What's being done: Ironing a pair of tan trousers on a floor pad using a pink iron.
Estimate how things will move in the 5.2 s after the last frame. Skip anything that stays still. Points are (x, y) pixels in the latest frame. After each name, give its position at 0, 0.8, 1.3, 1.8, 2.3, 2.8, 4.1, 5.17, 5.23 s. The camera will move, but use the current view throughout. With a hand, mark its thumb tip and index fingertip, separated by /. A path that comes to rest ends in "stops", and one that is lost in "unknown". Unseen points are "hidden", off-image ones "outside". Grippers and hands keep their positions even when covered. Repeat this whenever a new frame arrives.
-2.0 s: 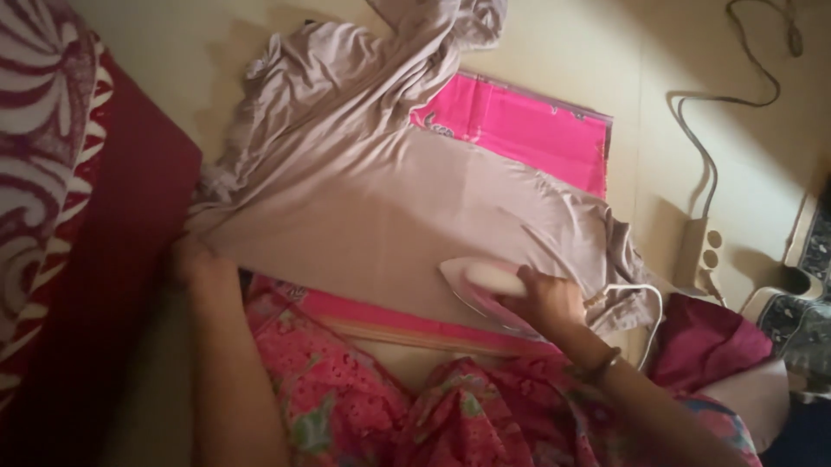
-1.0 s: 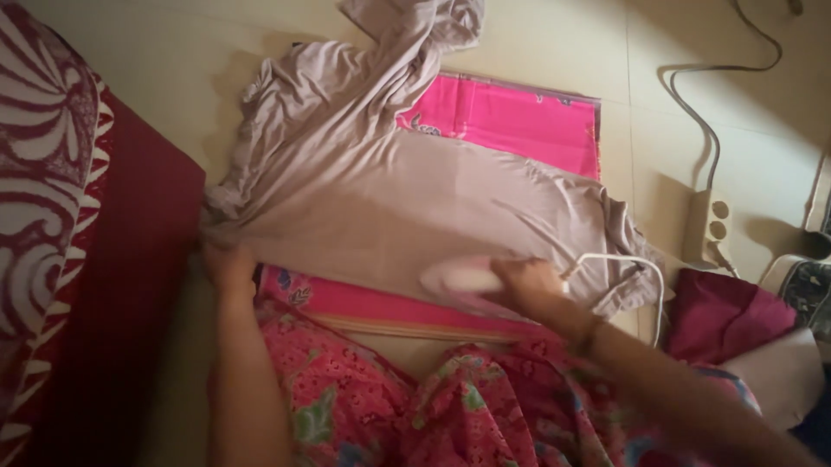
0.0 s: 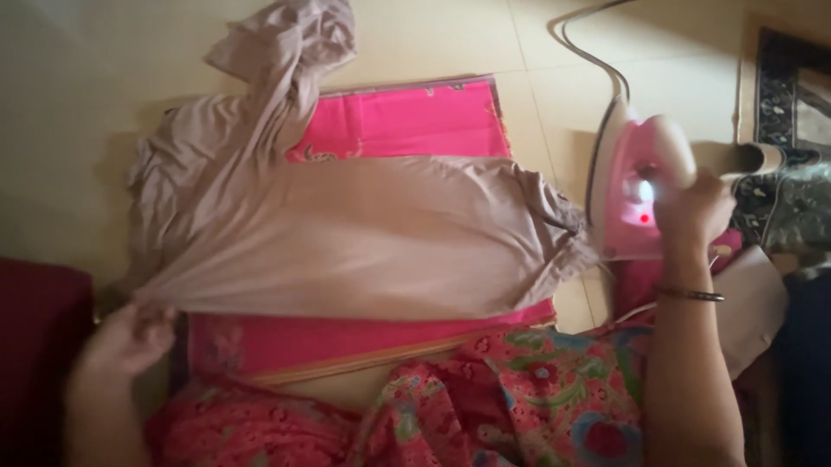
pink and white iron: (636, 182) (600, 134) (605, 145) stops
tan trousers: (331, 227) (308, 241) (318, 239) (315, 184) (290, 176) (312, 227) (316, 244) (302, 243) (299, 243)
left hand: (146, 303)/(168, 300) (133, 344)/(128, 340) (270, 208)/(284, 172) (194, 143)/(177, 126) (206, 255)/(211, 223) (160, 327)/(167, 317) (214, 166)/(198, 149) (152, 364)/(160, 343) (148, 363)/(158, 338)
right hand: (640, 166)/(683, 183) (586, 161)/(608, 144) (536, 200)/(553, 199) (504, 106)/(503, 110) (455, 205)/(450, 196) (556, 273)/(542, 269) (485, 140)/(492, 139) (519, 251)/(530, 255) (519, 254)/(529, 258)

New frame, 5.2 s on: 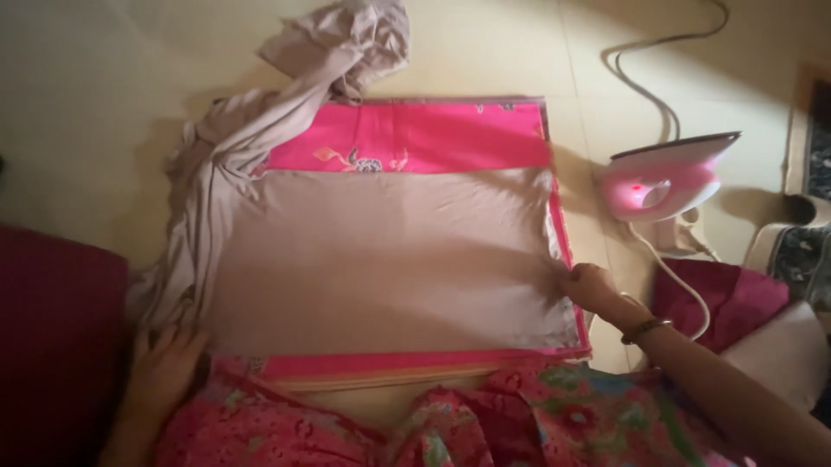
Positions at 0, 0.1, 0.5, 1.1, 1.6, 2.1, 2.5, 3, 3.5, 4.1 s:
pink and white iron: (662, 179) (662, 179) (646, 191) (416, 243) (191, 357) (207, 363) (252, 243) (260, 235) (285, 378) (334, 236)
tan trousers: (344, 249) (341, 249) (329, 272) (316, 271) (302, 250) (292, 251) (278, 282) (279, 282) (292, 259) (297, 261)
left hand: (191, 354)/(199, 333) (187, 352)/(198, 328) (183, 373)/(182, 366) (163, 343)/(164, 331) (152, 355)/(151, 338) (155, 359)/(155, 346) (161, 367)/(157, 348) (158, 369)/(155, 349) (166, 358)/(172, 345) (182, 355)/(175, 347)
right hand: (559, 280)/(570, 285) (559, 283)/(568, 288) (632, 218)/(658, 214) (450, 220)/(471, 186) (220, 338)/(253, 306) (248, 342)/(262, 306) (258, 232)/(287, 193) (269, 221)/(297, 186) (332, 364)/(346, 331) (350, 223)/(371, 187)

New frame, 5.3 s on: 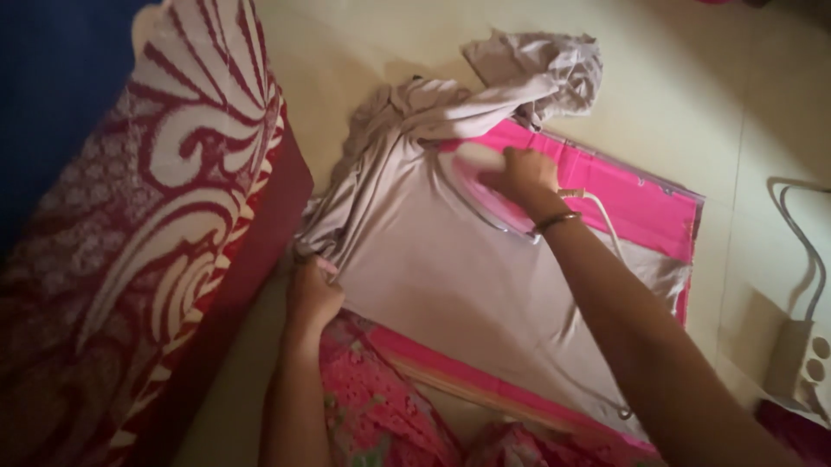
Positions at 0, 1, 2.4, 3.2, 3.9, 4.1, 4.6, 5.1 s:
pink and white iron: (488, 187) (507, 380) (447, 307) (502, 344) (452, 321) (511, 355) (421, 294) (645, 309)
right hand: (478, 183)/(507, 166) (510, 394)/(529, 368) (442, 324)/(465, 297) (504, 358)/(529, 330) (447, 336)/(469, 305) (509, 367)/(531, 340) (425, 307)/(446, 281) (637, 307)/(676, 292)

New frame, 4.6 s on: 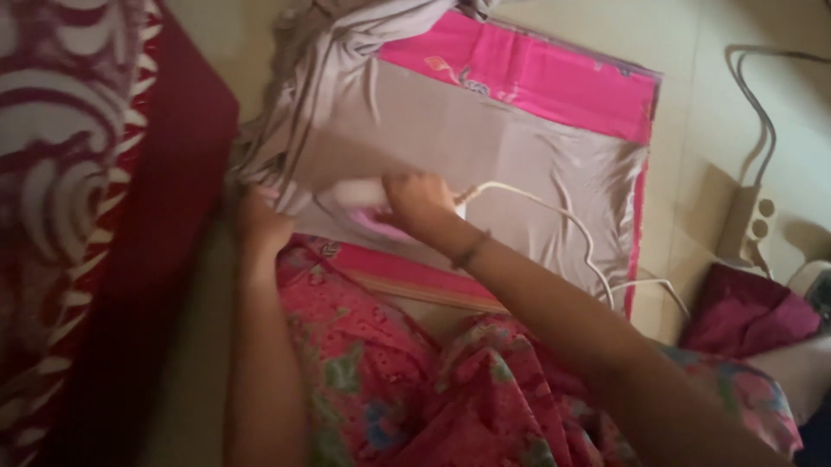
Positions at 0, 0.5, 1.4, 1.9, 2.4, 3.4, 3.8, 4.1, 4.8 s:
pink and white iron: (373, 209) (597, 194) (546, 230) (505, 247) (604, 297) (532, 263) (622, 244) (644, 241) (629, 270)
tan trousers: (409, 149) (415, 159) (430, 168) (436, 162) (424, 172) (428, 169) (431, 168) (431, 170) (420, 172)
left hand: (281, 215)/(274, 194) (275, 215)/(272, 196) (269, 221)/(262, 203) (272, 219)/(263, 199) (273, 220)/(264, 203) (282, 215)/(269, 208) (280, 217)/(270, 203) (277, 224)/(267, 205) (266, 220)/(260, 208)
right hand: (378, 220)/(397, 193) (589, 192)/(627, 173) (546, 241)/(574, 222) (510, 267)/(523, 242) (619, 306)/(635, 287) (543, 276)/(558, 252) (626, 248)/(658, 241) (644, 246)/(673, 232) (629, 272)/(654, 256)

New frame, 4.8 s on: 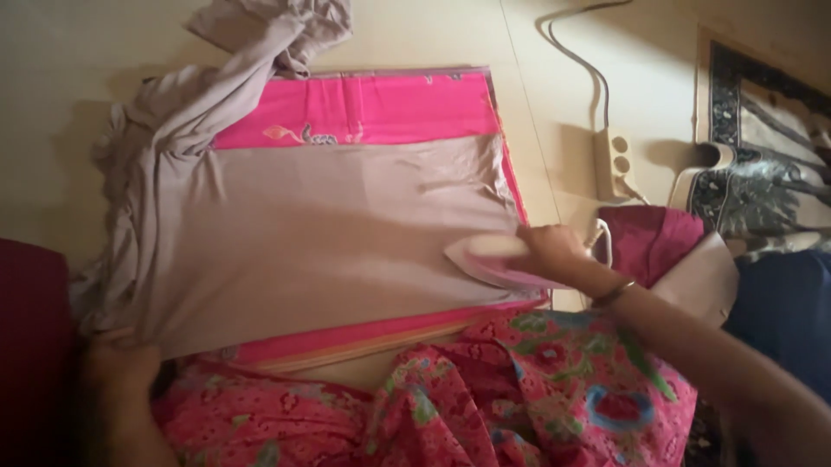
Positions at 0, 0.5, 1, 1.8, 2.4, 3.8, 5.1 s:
pink and white iron: (504, 261) (449, 184) (508, 185) (507, 185) (470, 226) (488, 185) (451, 190)
left hand: (144, 344)/(133, 335) (148, 350)/(130, 342) (149, 341)/(134, 341) (143, 345)/(128, 336) (383, 139)/(376, 121) (221, 298)/(204, 277) (205, 280)/(195, 268)
right hand: (502, 263)/(521, 239) (432, 180)/(464, 171) (493, 183)/(525, 177) (505, 187)/(533, 165) (494, 263)/(473, 220) (494, 179)/(498, 175) (469, 180)/(463, 168)

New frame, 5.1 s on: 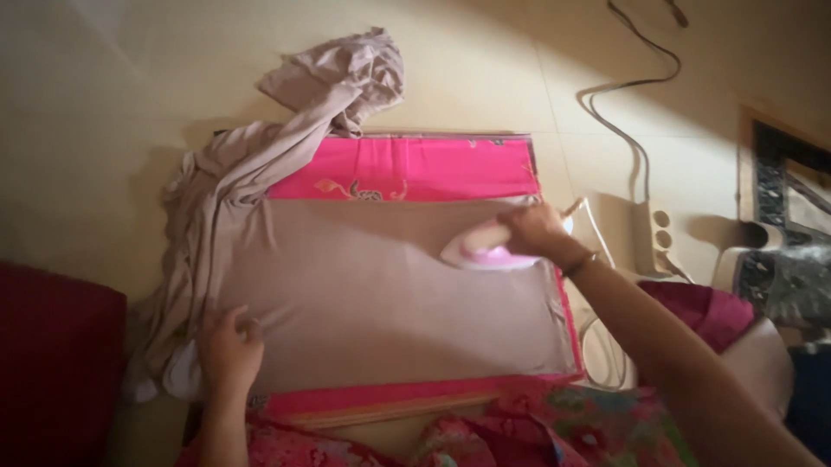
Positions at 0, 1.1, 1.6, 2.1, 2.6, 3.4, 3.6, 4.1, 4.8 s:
pink and white iron: (493, 245) (411, 221) (409, 226) (448, 304) (460, 235) (536, 228) (523, 269) (558, 308) (607, 215)
left hand: (252, 322)/(244, 309) (247, 322)/(239, 308) (247, 324)/(236, 311) (244, 323)/(234, 308) (238, 326)/(227, 312) (239, 325)/(229, 311) (239, 325)/(230, 311) (260, 332)/(245, 313) (317, 335)/(315, 322)
right hand: (512, 237)/(505, 224) (411, 216)/(421, 206) (396, 221)/(419, 208) (459, 301)/(459, 281) (445, 225)/(475, 219) (539, 215)/(551, 209) (530, 270)/(533, 251) (597, 301)/(587, 285) (574, 239)/(597, 227)

